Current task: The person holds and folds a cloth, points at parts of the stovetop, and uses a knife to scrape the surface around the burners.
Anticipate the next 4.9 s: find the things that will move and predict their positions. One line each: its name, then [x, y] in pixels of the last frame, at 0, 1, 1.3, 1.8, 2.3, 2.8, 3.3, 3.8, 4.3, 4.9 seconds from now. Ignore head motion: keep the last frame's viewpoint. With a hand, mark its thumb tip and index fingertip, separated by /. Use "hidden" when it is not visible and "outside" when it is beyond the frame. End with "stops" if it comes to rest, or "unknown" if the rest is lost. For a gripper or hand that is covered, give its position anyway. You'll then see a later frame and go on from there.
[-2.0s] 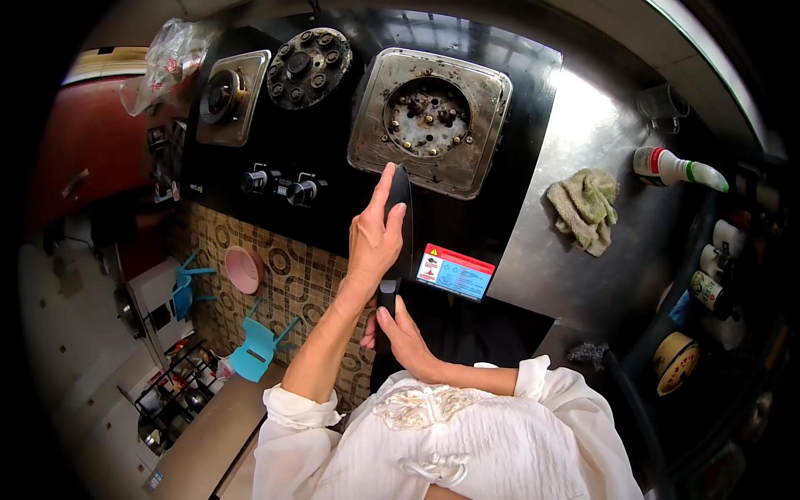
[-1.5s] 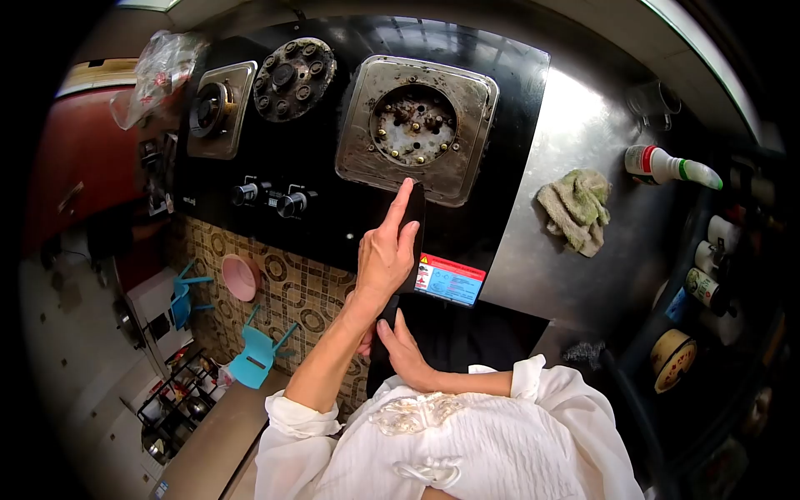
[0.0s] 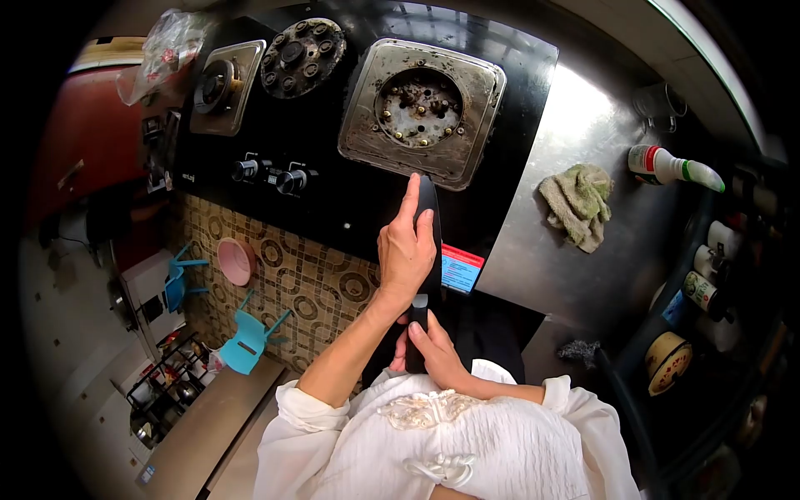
black kitchen knife: [426, 272] [435, 278] [423, 273] [365, 236] [363, 235] [361, 236] [357, 235] [356, 237] stops
left hand: [425, 212]/[410, 174] [429, 213]/[413, 178] [414, 213]/[394, 180] [343, 179]/[323, 158] [346, 176]/[326, 153] [345, 177]/[328, 157] [342, 175]/[329, 156] [339, 180]/[326, 161] [344, 179]/[333, 157] [341, 176]/[330, 151]
right hand: [413, 321]/[400, 324] [422, 326]/[409, 326] [418, 320]/[406, 321] [371, 283]/[364, 287] [367, 284]/[360, 288] [356, 283]/[350, 290] [349, 284]/[343, 290] [348, 287]/[343, 293] [346, 288]/[341, 298] [340, 288]/[333, 294]

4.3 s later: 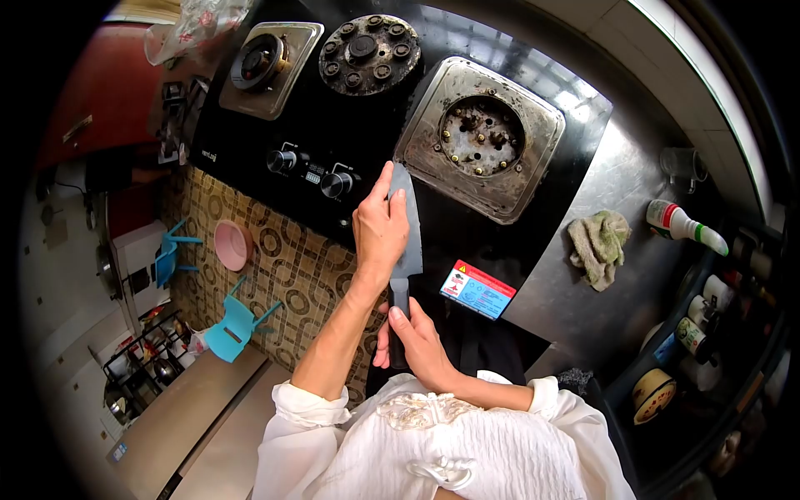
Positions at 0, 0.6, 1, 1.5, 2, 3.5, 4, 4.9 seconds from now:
black kitchen knife: [405, 259] [400, 258] [406, 265] [410, 279] [412, 281] [418, 288] [436, 298] [444, 307]
left hand: [399, 194]/[388, 168] [397, 190]/[387, 161] [397, 201]/[383, 176] [411, 217]/[403, 187] [418, 217]/[411, 188] [426, 221]/[419, 189] [453, 236]/[451, 206] [454, 244]/[451, 209]
right hand: [393, 307]/[381, 315] [385, 306]/[372, 310] [398, 314]/[387, 317] [390, 322]/[378, 325] [392, 326]/[381, 331] [400, 332]/[386, 338] [410, 338]/[391, 339] [419, 346]/[401, 349]

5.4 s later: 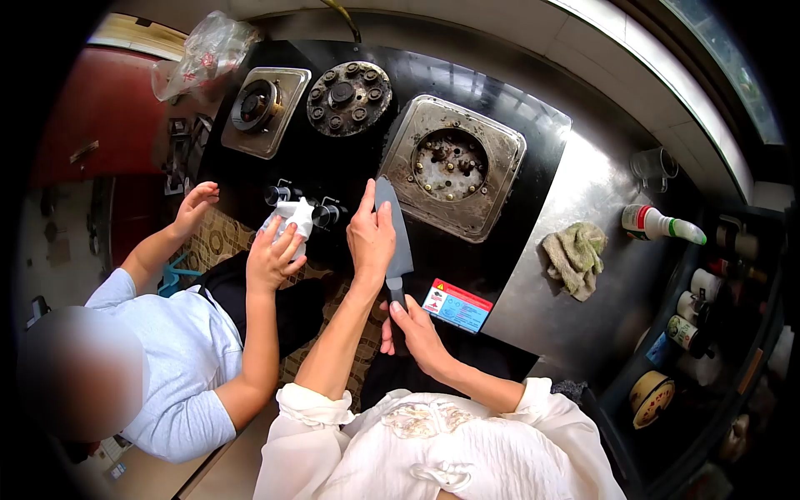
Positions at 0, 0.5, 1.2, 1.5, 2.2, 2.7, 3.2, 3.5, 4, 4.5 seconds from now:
black kitchen knife: [396, 261] [390, 249] [383, 245] [377, 246] [362, 243] [341, 235] [333, 218] [337, 211] [347, 204] [342, 193]
left hand: [386, 205]/[370, 183] [394, 189]/[386, 165] [390, 187]/[386, 164] [374, 190]/[367, 169] [368, 243]/[347, 198] [339, 229]/[338, 189] [333, 211]/[336, 169] [339, 206]/[342, 164] [346, 197]/[350, 162] [343, 191]/[349, 151]
right hand: [393, 303]/[383, 310] [375, 287]/[359, 295] [367, 284]/[353, 295] [370, 286]/[357, 297] [351, 289]/[342, 291] [376, 287]/[358, 303] [393, 290]/[373, 306] [397, 287]/[376, 302] [400, 280]/[380, 294] unknown

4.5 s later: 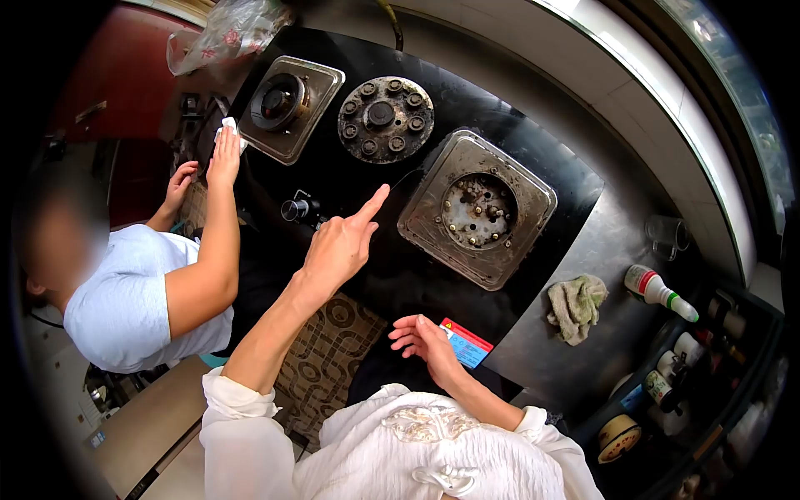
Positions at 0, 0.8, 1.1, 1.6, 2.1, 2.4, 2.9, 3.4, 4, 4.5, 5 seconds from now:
black kitchen knife: [369, 229] [359, 237] [359, 236] [369, 239] [372, 240] [375, 234] [385, 223] [385, 217] [390, 224] [390, 227] [409, 238]
left hand: [370, 227]/[382, 185] [357, 239]/[369, 195] [362, 237]/[371, 193] [370, 239]/[378, 193] [370, 242]/[379, 196] [374, 234]/[379, 187] [385, 223]/[393, 177] [383, 213]/[392, 168] [388, 222]/[394, 177] [386, 225]/[388, 180] [406, 241]/[409, 193]

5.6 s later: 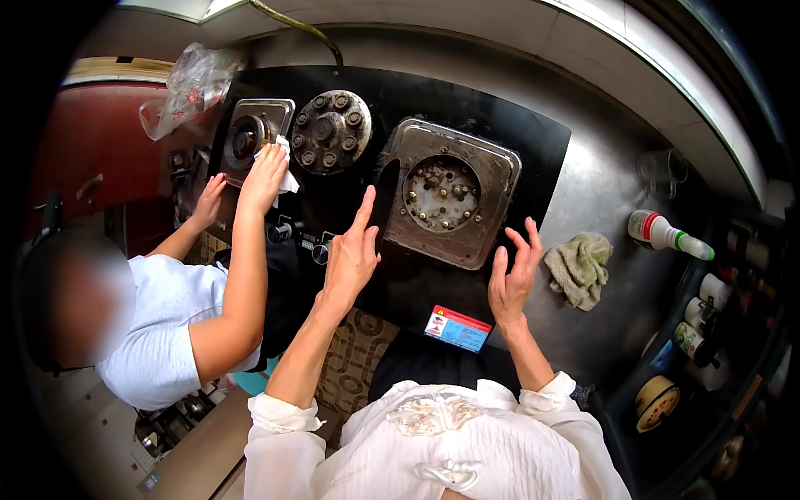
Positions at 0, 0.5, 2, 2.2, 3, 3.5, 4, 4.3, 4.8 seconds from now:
black kitchen knife: [375, 227] [375, 230] [389, 195] [391, 193] [398, 176] [363, 157] [349, 108] [352, 79] [388, 93]
left hand: [375, 228]/[367, 185] [372, 231]/[369, 187] [386, 199]/[392, 154] [384, 192]/[390, 148] [391, 180]/[406, 139] [355, 159]/[382, 124] [361, 112]/[388, 96] [367, 90]/[360, 78] [406, 102]/[382, 90]

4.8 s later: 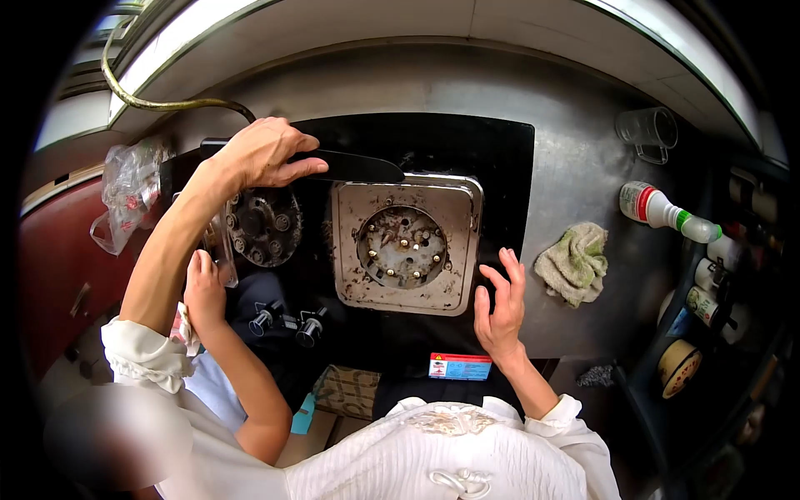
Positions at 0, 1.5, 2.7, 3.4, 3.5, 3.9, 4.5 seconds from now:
black kitchen knife: [300, 160] [353, 162] [365, 182] [336, 159] [336, 158] [339, 160] [343, 161]
left hand: [323, 166]/[294, 157] [380, 165]/[355, 155] [401, 184]/[362, 174] [367, 167]/[331, 155] [369, 166]/[331, 154] [372, 167]/[326, 158] [372, 167]/[338, 158]

